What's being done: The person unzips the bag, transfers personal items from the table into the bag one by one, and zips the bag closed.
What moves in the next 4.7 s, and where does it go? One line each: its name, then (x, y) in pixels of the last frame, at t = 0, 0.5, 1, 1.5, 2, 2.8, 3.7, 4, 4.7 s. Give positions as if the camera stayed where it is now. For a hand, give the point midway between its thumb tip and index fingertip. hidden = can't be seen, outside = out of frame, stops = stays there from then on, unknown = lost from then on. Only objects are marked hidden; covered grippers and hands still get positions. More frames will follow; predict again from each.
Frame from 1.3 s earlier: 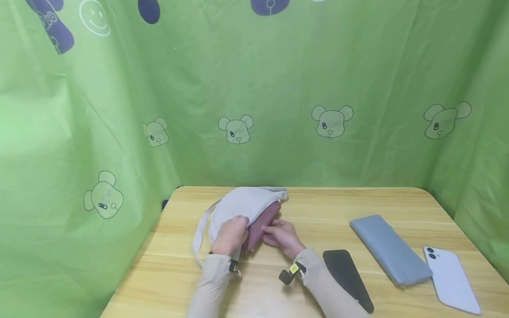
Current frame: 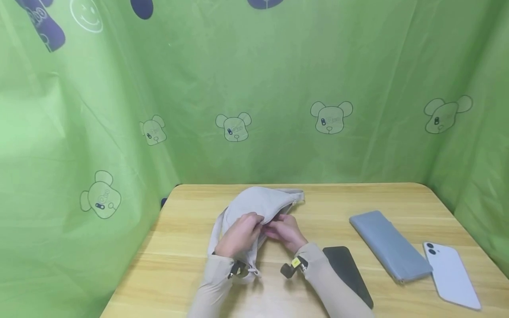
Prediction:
blue long wallet: (390, 246) (390, 246) (390, 246) (390, 246) (390, 246) (390, 246) (390, 246) (383, 249) (380, 255)
left hand: (276, 224) (275, 228) (272, 242) (269, 238) (265, 232) (259, 229) stops
right hand: (280, 220) (280, 223) (279, 222) (287, 217) (299, 202) (353, 191) (398, 209) (397, 217) (392, 230)

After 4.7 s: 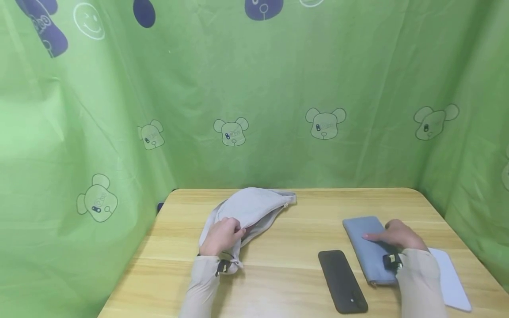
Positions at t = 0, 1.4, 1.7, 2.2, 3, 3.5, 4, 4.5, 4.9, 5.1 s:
blue long wallet: (371, 250) (358, 235) (355, 227) (350, 221) (347, 222) (343, 216) (326, 214) (311, 219) (302, 225) (298, 227)
right hand: (385, 233) (381, 218) (381, 213) (380, 211) (378, 211) (375, 207) (355, 205) (338, 210) (327, 216) (323, 219)

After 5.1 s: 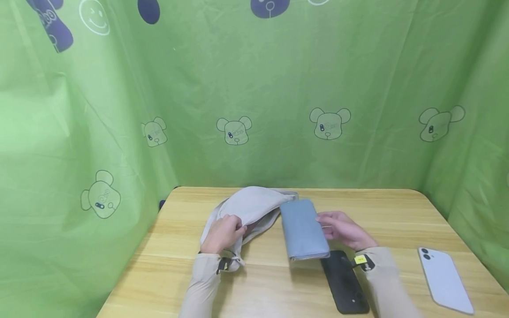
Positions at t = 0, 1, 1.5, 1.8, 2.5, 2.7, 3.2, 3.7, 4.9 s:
blue long wallet: (304, 229) (289, 240) (283, 239) (280, 239) (276, 233) (273, 230) (268, 231) (265, 229) (267, 222)
right hand: (325, 219) (310, 229) (305, 229) (304, 228) (298, 222) (295, 219) (291, 221) (289, 219) (292, 216)

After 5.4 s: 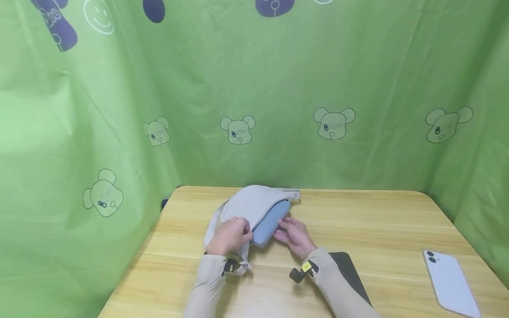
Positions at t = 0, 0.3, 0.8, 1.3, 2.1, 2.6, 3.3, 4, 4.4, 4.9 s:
left hand: (259, 234) (262, 230) (266, 227) (269, 229) (278, 230) (280, 231) (274, 243) (268, 244) stops
right hand: (292, 219) (290, 220) (289, 222) (288, 222) (288, 223) (288, 223) (286, 221) (285, 222) (295, 215) (323, 213)

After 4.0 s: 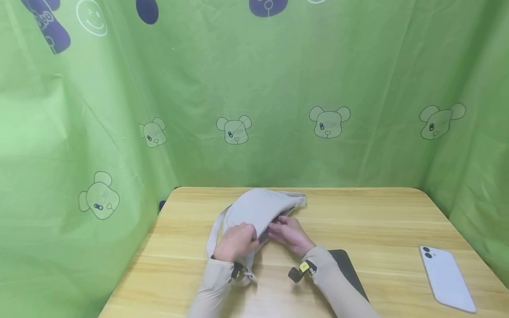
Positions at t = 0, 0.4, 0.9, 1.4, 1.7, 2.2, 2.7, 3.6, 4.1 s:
right hand: (283, 221) (292, 214) (319, 211) (376, 216) (412, 223) (451, 241) (463, 261) (445, 273) (443, 277)

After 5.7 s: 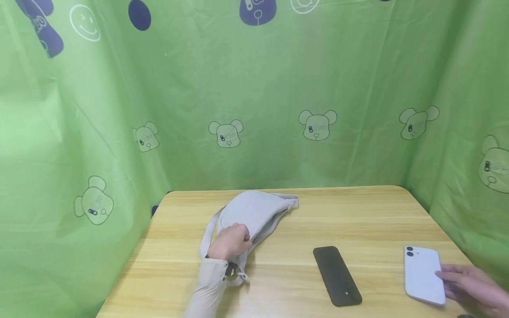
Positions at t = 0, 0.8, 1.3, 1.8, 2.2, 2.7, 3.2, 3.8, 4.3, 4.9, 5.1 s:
white smartphone: (424, 276) (411, 261) (389, 245) (367, 229) (343, 220) (318, 215) (292, 216) (281, 232) (278, 240) (271, 234) (267, 231)
right hand: (448, 271) (432, 260) unknown

